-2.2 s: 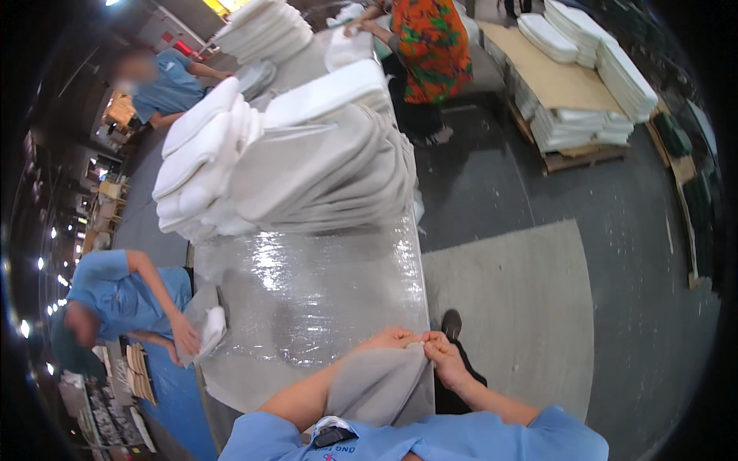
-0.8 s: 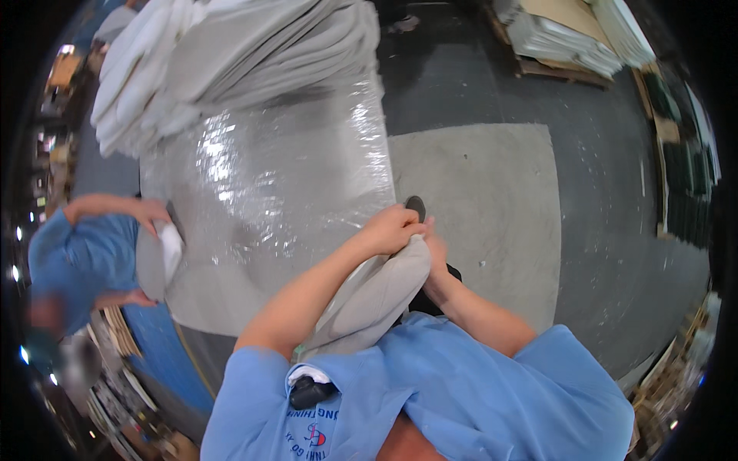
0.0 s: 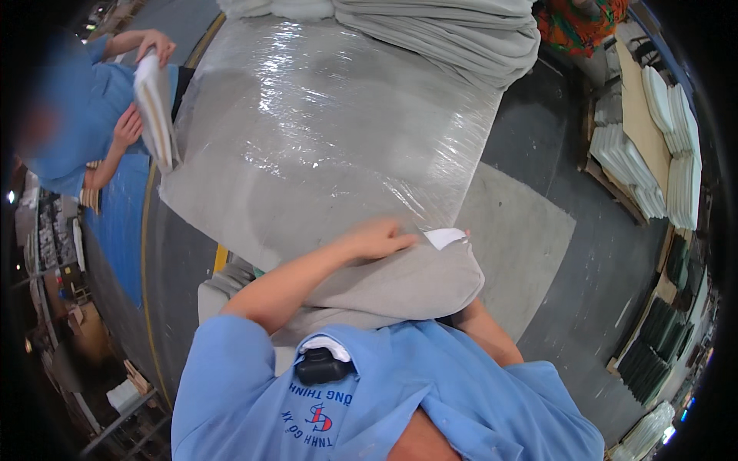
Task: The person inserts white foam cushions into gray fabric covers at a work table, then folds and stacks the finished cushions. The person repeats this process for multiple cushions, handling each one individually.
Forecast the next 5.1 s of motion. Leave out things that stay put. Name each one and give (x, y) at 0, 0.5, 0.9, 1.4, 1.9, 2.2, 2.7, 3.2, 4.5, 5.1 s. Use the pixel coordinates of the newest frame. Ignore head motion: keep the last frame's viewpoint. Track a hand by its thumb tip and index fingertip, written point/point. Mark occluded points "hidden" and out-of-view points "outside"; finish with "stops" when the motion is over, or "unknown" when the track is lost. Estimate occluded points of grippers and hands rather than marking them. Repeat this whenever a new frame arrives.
cushion in gray fabric cover: (390, 288) (390, 276) (379, 271) (345, 294) (317, 190) (349, 195) (381, 281) (386, 293) (384, 294) (397, 281)
left hand: (415, 242)/(394, 244) (374, 231)/(365, 233) (334, 248)/(324, 249) (292, 238)/(291, 242) (290, 232)/(295, 215) (291, 171)/(303, 159) (363, 254)/(361, 236) (405, 247)/(395, 254) (409, 254)/(403, 248) (433, 260)/(426, 255)
right hand: (461, 236)/(444, 236) (459, 230)/(443, 229) (459, 230)/(444, 226) (376, 307)/(353, 264) (370, 238)/(390, 198) (348, 286)/(365, 236) (372, 338)/(375, 310) (450, 242)/(447, 233) (425, 248)/(428, 244) (436, 249)/(438, 245)

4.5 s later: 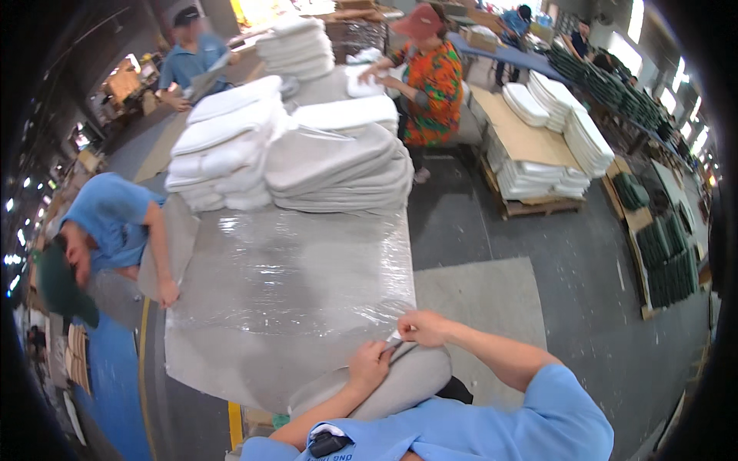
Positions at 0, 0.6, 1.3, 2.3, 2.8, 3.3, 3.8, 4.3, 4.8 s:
cushion in gray fabric cover: (390, 387) (396, 377) (393, 372) (398, 362) (391, 374) (411, 371) (413, 372) (393, 362) (397, 370)
left hand: (392, 349)/(387, 349) (413, 346)/(408, 348) (407, 332)/(408, 341) (414, 317)/(414, 320) (394, 338)/(391, 351) (398, 339)/(393, 344) (403, 330)/(399, 334) (389, 324)/(389, 325) (398, 322)/(390, 329)
right hand: (402, 339)/(402, 336) (412, 339)/(412, 336) (429, 342)/(419, 339) (440, 323)/(428, 323) (443, 317)/(418, 326) (438, 318)/(416, 327) (431, 341)/(412, 345) (425, 341)/(420, 344) (406, 358)/(408, 353)

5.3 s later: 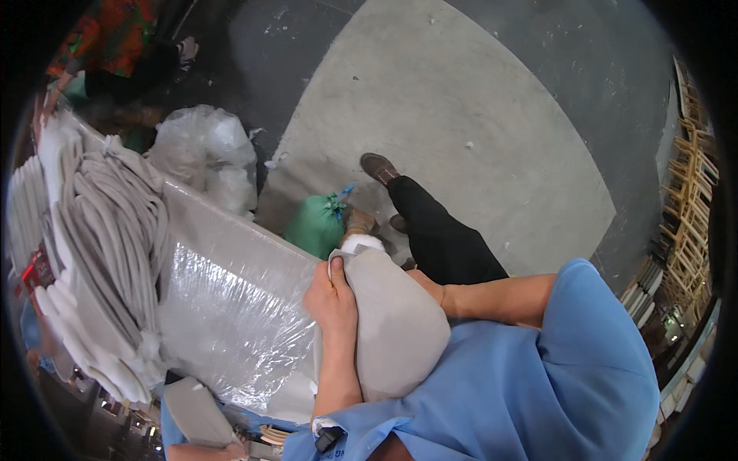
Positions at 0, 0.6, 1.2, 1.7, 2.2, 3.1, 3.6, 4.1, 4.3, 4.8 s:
cushion in gray fabric cover: (392, 325) (390, 337) (406, 344) (410, 344) (413, 329) (426, 321) (418, 331) (433, 333) (430, 334) (402, 341)
left hand: (335, 260)/(337, 270) (348, 289)/(347, 290) (359, 292)/(353, 293) (369, 296)/(359, 298) (368, 269)/(363, 273) (370, 253)/(369, 261) (365, 266)/(365, 255) (390, 256)/(398, 253) (381, 255)/(392, 254) (347, 292)/(344, 268)
right hand: (387, 309)/(392, 304) (404, 284)/(403, 276) (378, 275)/(371, 276) (386, 275)/(384, 275) (377, 250)/(383, 251) (379, 243)/(388, 243) (387, 261)/(389, 261) (396, 260)/(392, 265) (406, 238)/(400, 245) (401, 253)/(388, 278)

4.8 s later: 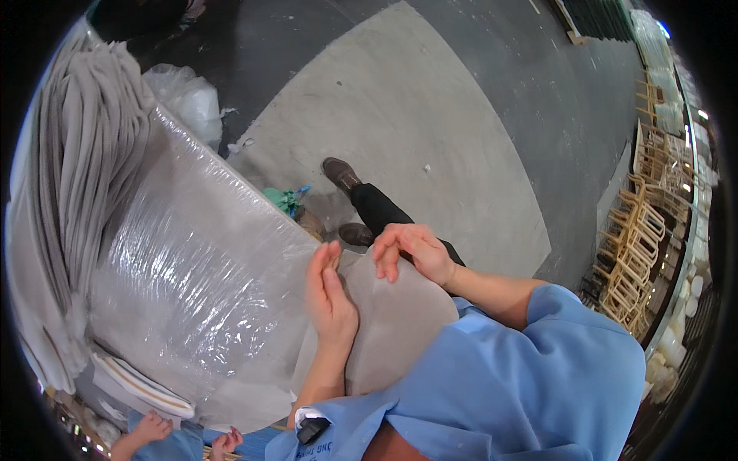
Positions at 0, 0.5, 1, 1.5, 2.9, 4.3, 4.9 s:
cushion in gray fabric cover: (390, 323) (395, 318) (370, 319) (391, 309) (339, 324) (337, 356) (348, 344)
left hand: (331, 270)/(328, 246) (367, 296)/(370, 258) (342, 272)/(337, 242) (347, 259)/(340, 240) (293, 418)/(281, 402) (353, 409)/(317, 395) (392, 247)/(376, 248)
right hand: (400, 230)/(379, 257) (362, 204)/(345, 236) (374, 198)/(347, 206) (394, 206)/(361, 225) (360, 244)/(355, 239) (372, 287)/(369, 288) (371, 262)/(362, 275)

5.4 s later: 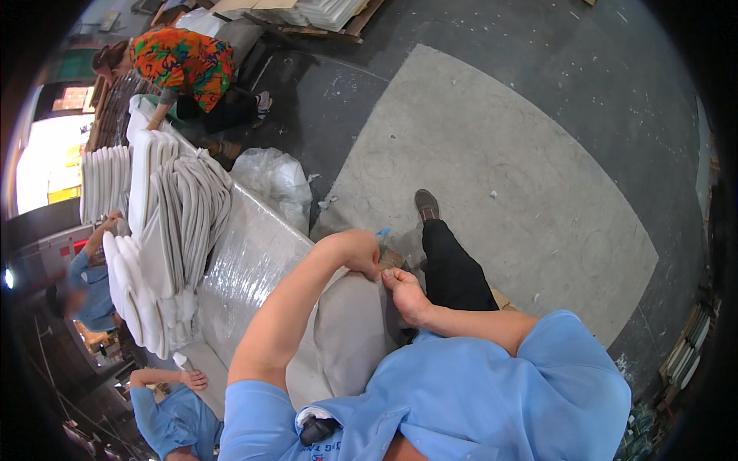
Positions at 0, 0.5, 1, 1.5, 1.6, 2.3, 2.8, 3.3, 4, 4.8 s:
cushion in gray fabric cover: (352, 332) (355, 327) (391, 314) (406, 306) (409, 303) (401, 314) (381, 305) (383, 299) (369, 329) (377, 315)
left hand: (373, 278)/(367, 269) (379, 259)/(375, 264) (404, 244)/(402, 253) (400, 234)/(398, 244) (400, 237)/(399, 246) (391, 250)/(391, 260) (390, 251)/(385, 264) (360, 225)/(360, 217) (354, 332)/(354, 329) (358, 345)/(366, 347)
right hand: (381, 271)/(375, 280) (388, 261)/(381, 273) (409, 250)/(401, 259) (401, 230)/(392, 245) (401, 233)/(392, 244) (393, 248)/(392, 257) (393, 225)/(384, 239) (390, 216)/(383, 246) (306, 243)/(320, 265) (313, 289)/(312, 278)

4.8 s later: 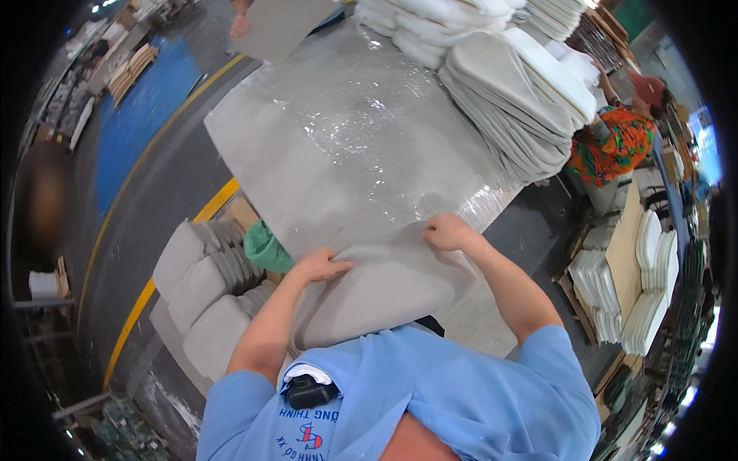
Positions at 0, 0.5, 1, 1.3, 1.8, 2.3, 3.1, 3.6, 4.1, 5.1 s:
cushion in gray fabric cover: (383, 290) (383, 274) (380, 278) (378, 281) (401, 189) (376, 290) (378, 291) (377, 288) (381, 287) (390, 296)
left hand: (351, 261)/(338, 260) (339, 243)/(336, 253) (334, 256)/(321, 248) (305, 293)/(312, 297) (306, 274)/(326, 263) (333, 279)/(331, 272) (329, 255)/(324, 261) (326, 250)/(320, 257) (323, 250)/(318, 251) (302, 301)/(298, 313)
right hand: (422, 235)/(428, 233) (414, 205)/(412, 215) (413, 203)/(416, 202) (452, 245)/(465, 237) (441, 254)/(448, 208) (398, 326)/(368, 314) (373, 232)/(379, 233) (382, 234)/(387, 231) (387, 220)/(390, 216) (429, 233)/(441, 246)

